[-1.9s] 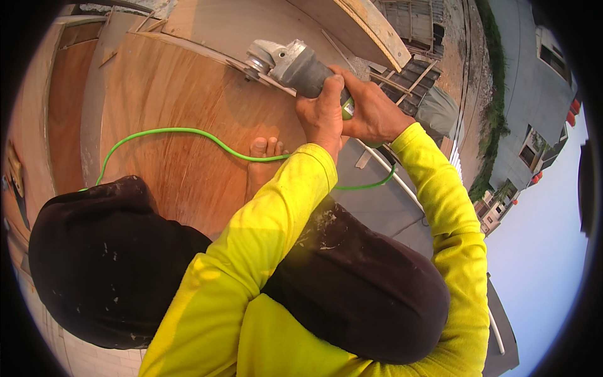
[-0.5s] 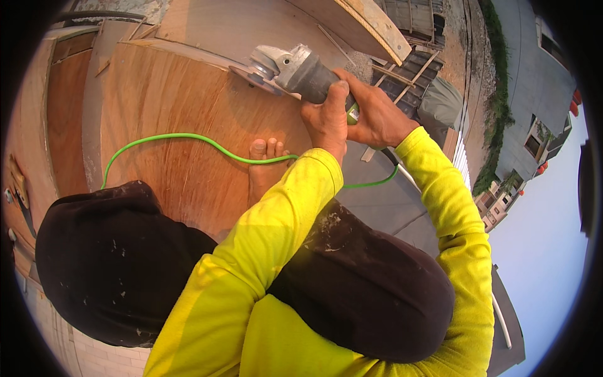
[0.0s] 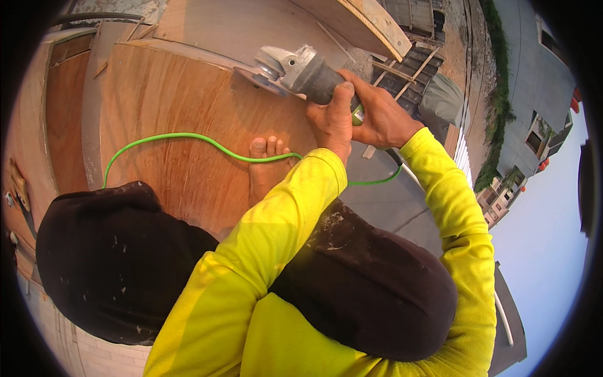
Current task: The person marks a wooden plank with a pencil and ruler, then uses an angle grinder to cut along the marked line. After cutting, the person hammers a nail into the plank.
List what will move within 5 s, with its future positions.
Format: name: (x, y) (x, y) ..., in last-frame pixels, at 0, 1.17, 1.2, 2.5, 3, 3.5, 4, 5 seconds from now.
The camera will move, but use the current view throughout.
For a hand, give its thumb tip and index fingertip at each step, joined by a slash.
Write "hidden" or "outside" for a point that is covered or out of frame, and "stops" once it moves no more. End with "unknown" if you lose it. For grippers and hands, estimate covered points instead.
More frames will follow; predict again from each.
green and grey angle grinder: (317, 80) (327, 92) (327, 92) (335, 96) (339, 100) (342, 103) (344, 106) (350, 110)
left hand: (345, 83)/(336, 76) (355, 96)/(346, 87) (355, 96)/(346, 87) (362, 99)/(355, 92) (366, 104)/(357, 96) (368, 109)/(357, 99) (369, 112)/(358, 102) (374, 116)/(365, 106)
right hand: (340, 127)/(339, 70) (350, 136)/(349, 82) (350, 136)/(348, 82) (358, 136)/(354, 84) (362, 139)/(358, 90) (365, 143)/(360, 94) (365, 144)/(363, 97) (370, 149)/(367, 100)

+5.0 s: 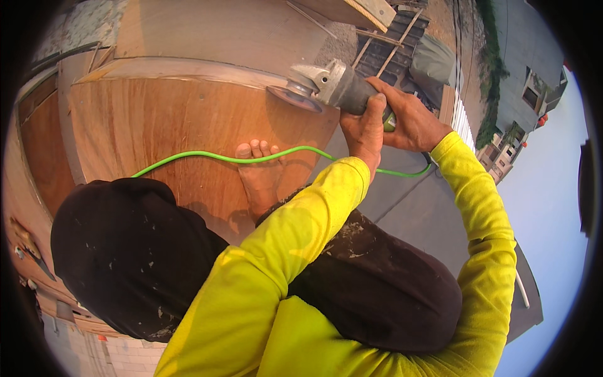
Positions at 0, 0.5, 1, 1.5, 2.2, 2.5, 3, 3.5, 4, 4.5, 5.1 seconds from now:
green and grey angle grinder: (348, 91) (350, 92) (356, 94) (348, 94) (353, 95) (355, 96) (359, 99) (363, 102) (375, 107) (408, 136) (354, 108)
left hand: (379, 96)/(364, 84) (381, 94)/(366, 83) (386, 99)/(376, 90) (382, 99)/(363, 88) (384, 99)/(371, 90) (385, 100)/(373, 92) (389, 103)/(377, 95) (391, 107)/(380, 98) (401, 115)/(392, 110) (316, 117)/(326, 94) (87, 91)/(86, 89)
right hand: (378, 133)/(367, 77) (381, 132)/(370, 78) (387, 135)/(377, 81) (378, 134)/(371, 80) (384, 134)/(373, 81) (385, 135)/(376, 83) (387, 137)/(379, 86) (389, 138)/(382, 89) (402, 145)/(393, 98) (396, 165)/(415, 129) (340, 157)/(353, 114)

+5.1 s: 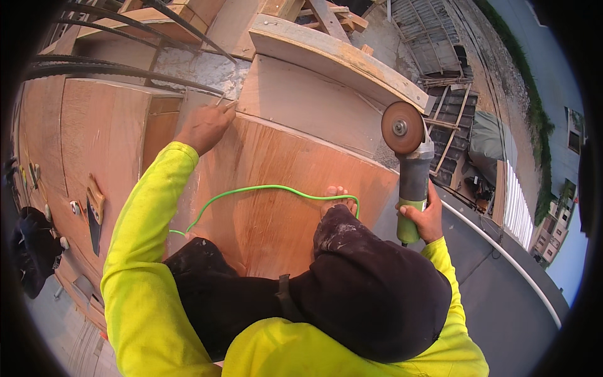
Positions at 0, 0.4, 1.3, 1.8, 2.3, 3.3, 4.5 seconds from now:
green and grey angle grinder: (414, 172) (347, 155) (52, 117) (80, 132) (157, 151) (172, 154) (182, 117)
left hand: (221, 119)/(221, 118) (187, 208)/(184, 194) (109, 183)/(118, 153) (138, 195)/(133, 163) (206, 192)/(201, 174) (227, 171)/(224, 160) (182, 209)/(156, 210)
right hand: (404, 208)/(413, 178) (356, 193)/(356, 150) (59, 177)/(56, 134) (87, 171)/(87, 140) (162, 170)/(169, 145) (189, 169)/(189, 144) (179, 135)/(190, 116)

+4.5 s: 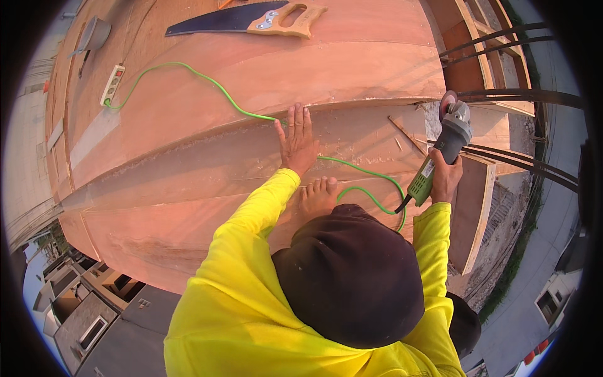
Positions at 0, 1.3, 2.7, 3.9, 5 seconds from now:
green and grey angle grinder: (447, 148) (436, 118) (362, 7) (350, 26) (350, 26)
green power cord: (253, 115) (253, 115) (253, 115) (267, 156) (257, 116)
left hand: (316, 141)/(303, 110) (367, 146)/(369, 165) (352, 44)/(328, 37) (247, 189)/(224, 180) (235, 229)/(209, 253)
right hand: (434, 148)/(441, 148) (413, 116)/(411, 106) (394, 129)/(395, 125) (326, 157)/(326, 153) (316, 1)/outside

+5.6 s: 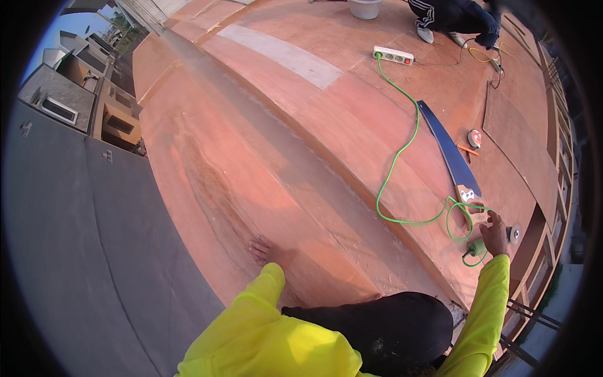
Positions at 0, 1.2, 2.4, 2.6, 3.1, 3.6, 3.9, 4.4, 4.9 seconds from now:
claw hammer: (328, 0) (328, 0) (328, 0) (328, 0) (328, 0) (328, 0) (328, 0) (339, 14) (274, 1)
small metal nail: hidden hidden hidden hidden hidden outside outside (207, 32) (199, 43)
left hand: (296, 252)/(256, 237) (305, 267)/(266, 254) (219, 184)/(218, 192) (247, 93)/(247, 105) (224, 69)/(224, 78) outside outside (208, 31)/(207, 32) (200, 43)/(199, 43)
right hand: (482, 229)/(488, 212) (371, 158)/(364, 145) (378, 17)/(380, 20) (370, 7)/(370, 10) (375, 16)/(377, 17) outside outside (347, 14)/(345, 14) (282, 1)/(281, 2)

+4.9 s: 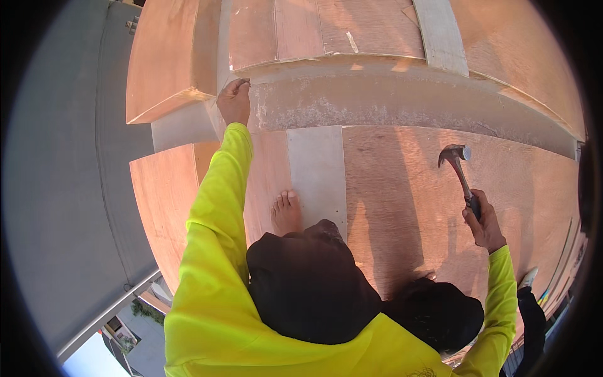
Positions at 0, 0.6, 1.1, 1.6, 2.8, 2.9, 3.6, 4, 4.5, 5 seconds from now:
claw hammer: (464, 184) (303, 84) (261, 60) (262, 61) (269, 37) (264, 60) (272, 63) (271, 50) (276, 59) (276, 43)
small metal nail: (245, 82) (262, 59) (259, 59) (261, 59) hidden hidden hidden hidden hidden hidden
left hand: (246, 85)/(246, 81) (259, 60)/(259, 57) (260, 62)/(258, 58) (259, 61)/(259, 57) (249, 67)/(247, 63) (250, 67)/(248, 64) (246, 67)/(246, 62) (247, 71)/(248, 67) (247, 70)/(249, 65) (247, 71)/(245, 68)
right hand: (466, 211)/(467, 202) (312, 115)/(315, 98) (281, 89)/(276, 62) (286, 83)/(278, 58) (274, 75)/(271, 45) (291, 83)/(284, 58) (298, 81)/(289, 59) (293, 70)/(291, 49) (293, 85)/(289, 64) (292, 71)/(292, 46)

